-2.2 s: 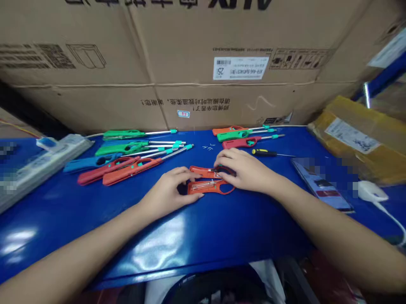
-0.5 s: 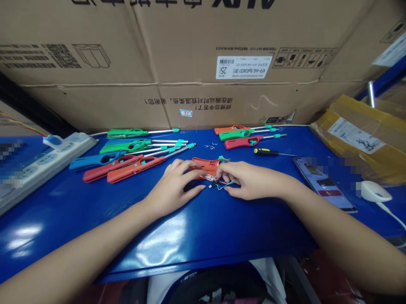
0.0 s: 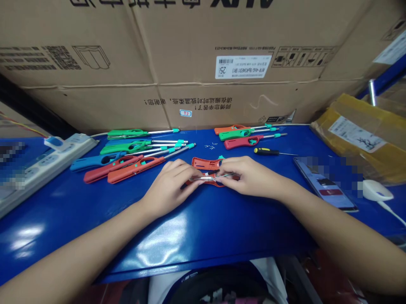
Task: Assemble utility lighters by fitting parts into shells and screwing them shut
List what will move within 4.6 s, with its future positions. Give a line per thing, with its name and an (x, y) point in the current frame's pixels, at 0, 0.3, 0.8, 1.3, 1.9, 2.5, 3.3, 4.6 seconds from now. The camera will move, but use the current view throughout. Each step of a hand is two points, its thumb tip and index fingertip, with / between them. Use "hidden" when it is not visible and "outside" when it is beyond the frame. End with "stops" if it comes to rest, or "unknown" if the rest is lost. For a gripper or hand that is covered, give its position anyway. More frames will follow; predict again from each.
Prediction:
orange lighter shell half: (212, 181) (212, 181) (212, 181) (212, 181) (213, 171) (215, 209) (216, 203) (216, 203)
metal lighter wand with wires: (231, 176) (234, 178) (234, 184) (229, 190) (228, 188) (228, 188) (228, 188) (226, 178)
clear fuel tank with valve: (202, 179) (206, 185) (201, 195) (197, 192) (197, 191) (198, 185) (204, 187) (198, 184)
teal plastic trigger: (221, 158) (221, 158) (221, 158) (221, 158) (221, 158) (221, 158) (215, 176) (216, 175)
left hand: (202, 184)/(202, 179) (204, 188)/(205, 187) (203, 195)/(202, 195) (199, 197)/(201, 188) (200, 201)/(209, 179) (199, 190)/(205, 182) (203, 207)/(205, 197) (198, 189)/(203, 184)
right hand: (219, 179)/(221, 183) (223, 184)/(225, 188) (224, 192)/(227, 196) (221, 201)/(220, 199) (236, 167)/(237, 169) (247, 206)/(251, 209) (224, 177)/(227, 178) (224, 175)/(224, 176)

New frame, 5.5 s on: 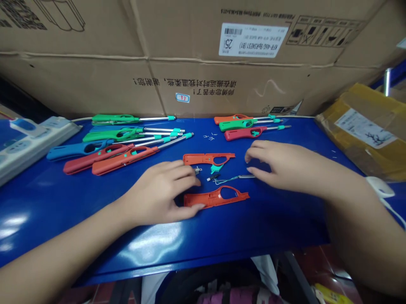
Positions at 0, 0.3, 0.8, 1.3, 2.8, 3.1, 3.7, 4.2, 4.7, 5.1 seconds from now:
orange lighter shell half: (214, 198) (210, 192) (207, 187) (203, 185) (200, 183) stops
metal lighter wand with wires: (245, 177) (234, 173) (235, 165) (234, 173) (231, 174) (228, 175) (228, 175) (228, 175) (229, 172) (224, 177)
left hand: (201, 204)/(199, 188) (197, 201)/(192, 193) (195, 196)/(191, 189) (200, 192)/(189, 181) (192, 188)/(193, 182) (192, 186)/(195, 180) (190, 178)/(197, 170) (188, 177)/(198, 169) (187, 173)/(198, 162) (200, 187)/(204, 178)
right hand: (251, 170)/(250, 166) (238, 175)/(242, 176) (232, 169)/(236, 167) (229, 178)/(231, 177) (231, 178)/(230, 177) (228, 178)/(229, 179) (231, 178)/(230, 178) (231, 178)/(230, 177) (231, 175)/(230, 173) (225, 181)/(224, 180)

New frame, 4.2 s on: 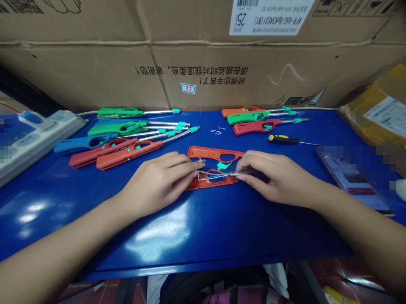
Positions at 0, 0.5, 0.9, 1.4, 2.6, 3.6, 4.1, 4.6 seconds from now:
metal lighter wand with wires: (237, 173) (238, 169) (233, 175) (232, 173) (230, 178) (236, 167) (237, 175) (237, 175)
left hand: (193, 174)/(204, 165) (192, 169)/(204, 158) (206, 185)/(210, 175) (206, 186)/(212, 176) (207, 191)/(217, 187) (204, 185)/(206, 182) (201, 177)/(206, 171) (202, 183)/(207, 177)
right hand: (241, 176)/(239, 175) (241, 173)/(239, 171) (234, 180)/(232, 178) (233, 178)/(233, 177) (231, 182)/(230, 181) (239, 172)/(238, 171) (241, 178)/(239, 177) (242, 175)/(240, 177)

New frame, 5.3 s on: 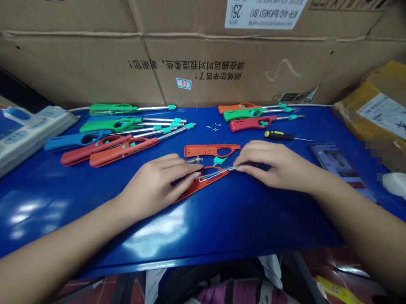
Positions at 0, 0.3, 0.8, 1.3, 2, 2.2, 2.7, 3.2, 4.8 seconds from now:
metal lighter wand with wires: (233, 168) (232, 170) (231, 169) (230, 171) (231, 177) (231, 177) (237, 178) (236, 176) (227, 175)
left hand: (197, 178)/(203, 170) (197, 182)/(203, 176) (199, 187)/(206, 178) (199, 189)/(206, 173) (200, 187)/(210, 174) (201, 188)/(210, 174) (201, 190)/(208, 171) (197, 180)/(204, 170) (201, 186)/(209, 177)
right hand: (240, 169)/(236, 170) (236, 173)/(231, 173) (238, 167)/(229, 170) (237, 169)/(229, 172) (230, 175)/(231, 178) (230, 174)/(235, 179) (229, 165)/(222, 162) (232, 164)/(231, 166) (236, 182)/(230, 186)

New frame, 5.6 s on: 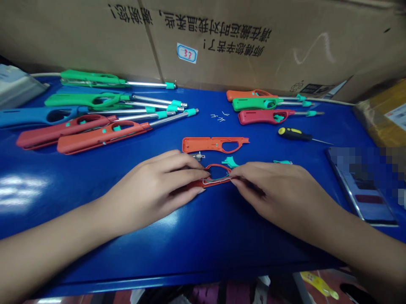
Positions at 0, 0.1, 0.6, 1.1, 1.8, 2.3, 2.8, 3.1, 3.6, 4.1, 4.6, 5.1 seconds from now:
metal lighter wand with wires: (230, 177) (230, 178) (232, 178) (232, 176) (232, 177) (232, 176) (230, 176) (228, 176) (228, 179) (225, 179) (225, 179) (222, 180)
left hand: (202, 190)/(212, 179) (201, 190)/(211, 179) (201, 190)/(212, 179) (200, 191)/(211, 179) (200, 191)/(211, 179) (201, 190)/(211, 178) (200, 190)/(210, 178) (202, 191)/(212, 181) (201, 188)/(214, 181) (197, 179)/(210, 172) stops
right hand: (237, 180)/(230, 178) (237, 179)/(231, 179) (241, 182)/(236, 181) (241, 179)/(235, 184) (238, 183)/(233, 179) (237, 182)/(233, 176) (238, 178)/(234, 182) (233, 178)/(234, 183) (233, 179)/(236, 184) (230, 182)/(225, 182) (230, 180)/(225, 180) (227, 186)/(214, 182)

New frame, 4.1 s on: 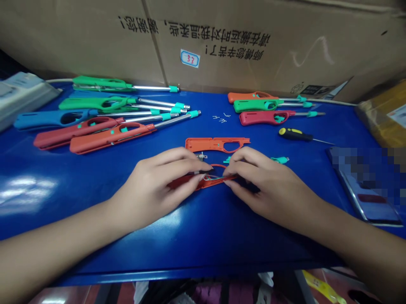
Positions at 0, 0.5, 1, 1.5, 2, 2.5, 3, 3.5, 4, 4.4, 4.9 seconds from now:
orange lighter shell half: (200, 181) (201, 181) (201, 180) (202, 180) (204, 180) (204, 181) (206, 181) (210, 172) (211, 172) (208, 178) (208, 183)
metal lighter wand with wires: (227, 177) (227, 177) (224, 178) (225, 178) (226, 179) (226, 178) (227, 179) (226, 178) (223, 181) stops
left hand: (200, 177)/(212, 170) (199, 177)/(214, 176) (201, 178)/(213, 175) (202, 182)/(214, 174) (204, 182)/(214, 173) (202, 182)/(214, 176) (203, 183)/(214, 179) (206, 184)/(220, 178) (204, 186)/(218, 179) (201, 183)/(217, 182) (201, 186)/(216, 183)
right hand: (232, 181)/(226, 180) (231, 178)/(226, 179) (229, 184)/(216, 180) (228, 181)/(223, 183) (227, 182)/(225, 183) (230, 180)/(221, 179) (228, 183)/(224, 182) (228, 181)/(223, 182) (227, 185)/(222, 185) (226, 185)/(219, 185) (223, 185)/(219, 189)

